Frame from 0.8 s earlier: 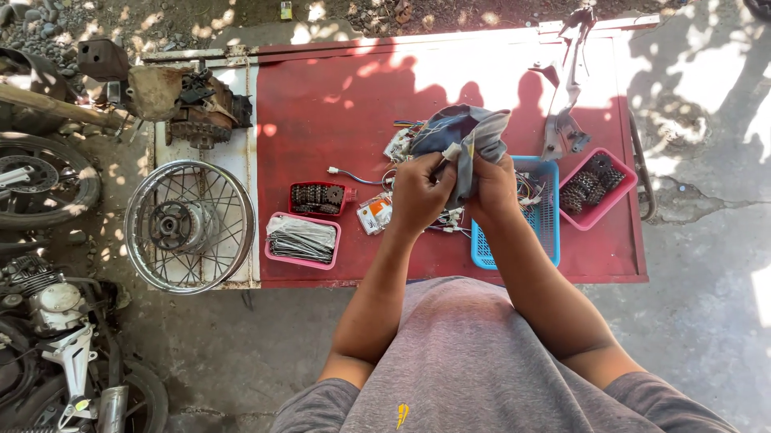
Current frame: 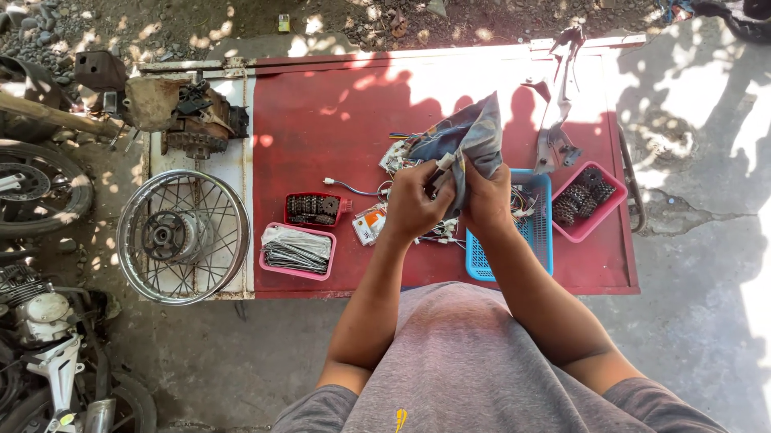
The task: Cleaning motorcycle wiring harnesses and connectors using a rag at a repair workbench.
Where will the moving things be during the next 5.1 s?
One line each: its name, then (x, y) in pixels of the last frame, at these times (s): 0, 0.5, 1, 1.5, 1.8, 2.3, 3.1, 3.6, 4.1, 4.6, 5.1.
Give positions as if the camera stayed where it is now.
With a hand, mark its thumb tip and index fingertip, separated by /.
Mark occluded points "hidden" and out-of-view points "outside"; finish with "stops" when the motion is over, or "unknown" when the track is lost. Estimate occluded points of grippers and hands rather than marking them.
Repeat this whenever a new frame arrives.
blue-gray rag: (469, 138) (470, 137) (481, 138) (472, 146) (472, 143) (482, 144) (459, 145) (484, 139) (471, 150) (481, 142) (499, 147)
short wire harness with white connectors: (443, 165) (443, 168) (437, 167) (442, 170) (444, 171) (428, 170) (429, 170) (435, 168) (436, 167) (432, 164) (439, 180)
left hand: (452, 182)/(445, 193) (449, 178)/(442, 191) (446, 175)/(434, 191) (448, 182)/(435, 193) (452, 183)/(441, 194) (434, 180)/(421, 197) (435, 186)/(420, 194) (442, 181)/(425, 191) (444, 179)/(431, 191) (440, 176)/(425, 193) (445, 192)/(427, 202)
right hand: (457, 154)/(458, 159) (460, 151)/(464, 159) (471, 146)/(475, 150) (455, 161)/(461, 163) (456, 158)/(462, 162) (476, 141)/(483, 141) (446, 160)/(450, 154) (474, 142)/(482, 137) (458, 155)/(464, 154) (472, 143)/(480, 142) (504, 136)/(506, 136)

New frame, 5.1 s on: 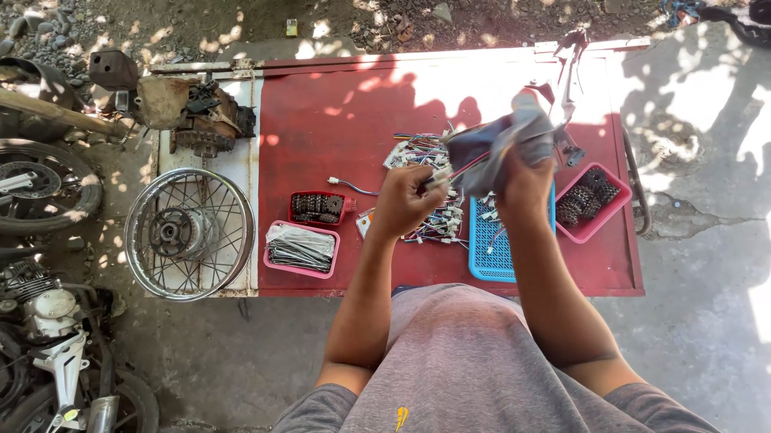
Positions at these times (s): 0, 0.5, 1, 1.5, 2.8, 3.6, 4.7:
blue-gray rag: (501, 146) (481, 155) (482, 163) (507, 161) (430, 177) (383, 165) (411, 162)
short wire harness with white connectors: (441, 178) (471, 157) (455, 150) (443, 154) (392, 182) (336, 166) (365, 166)
left hand: (446, 190)/(429, 200) (471, 169)/(474, 176) (464, 160)/(465, 159) (455, 146)/(454, 159) (416, 180)/(414, 174) (372, 173)/(366, 166) (387, 169)/(383, 182)
right hand: (507, 134)/(508, 135) (473, 165)/(476, 163) (455, 177)/(461, 181) (510, 156)/(502, 161) (418, 182)/(424, 178) (373, 174)/(384, 169) (396, 168)/(406, 177)

